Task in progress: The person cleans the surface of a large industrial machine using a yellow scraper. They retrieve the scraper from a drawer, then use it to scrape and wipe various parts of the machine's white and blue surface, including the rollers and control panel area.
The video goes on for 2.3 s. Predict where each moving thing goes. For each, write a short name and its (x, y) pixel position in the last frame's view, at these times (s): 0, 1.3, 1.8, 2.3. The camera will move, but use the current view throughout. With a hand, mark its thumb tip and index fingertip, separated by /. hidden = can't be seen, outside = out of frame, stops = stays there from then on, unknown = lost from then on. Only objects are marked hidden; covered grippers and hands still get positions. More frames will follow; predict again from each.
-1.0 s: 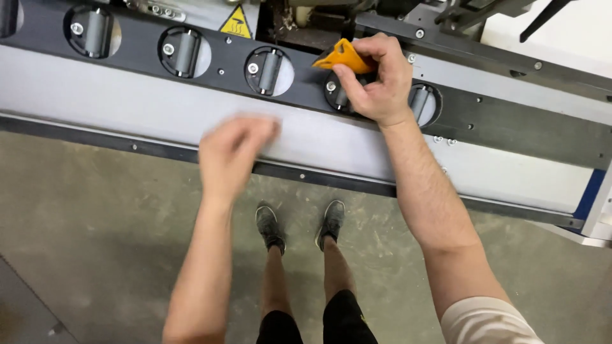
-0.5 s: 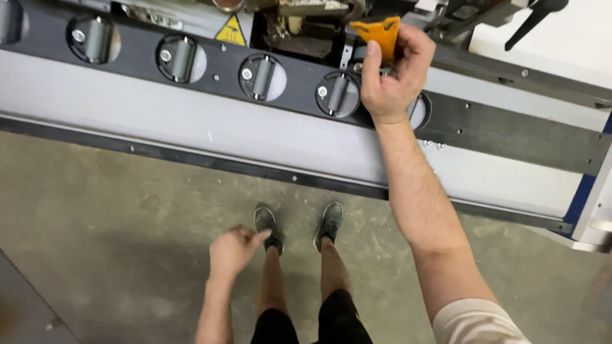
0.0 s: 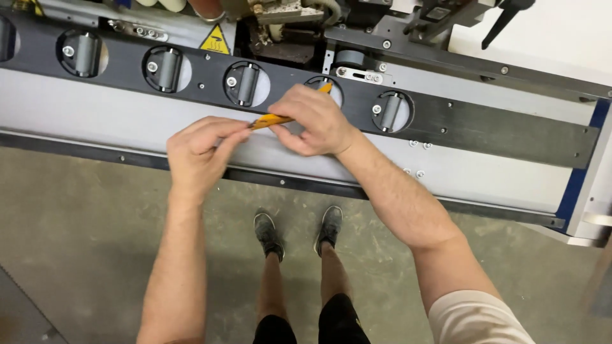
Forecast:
yellow scraper: (285, 115) (359, 62) (338, 54) (332, 34)
left hand: (250, 128)/(247, 126) (280, 79)/(270, 85) (283, 89)/(271, 94) (285, 88)/(276, 89)
right hand: (273, 123)/(268, 110) (336, 62)/(346, 62) (314, 54)/(321, 54) (304, 37)/(312, 35)

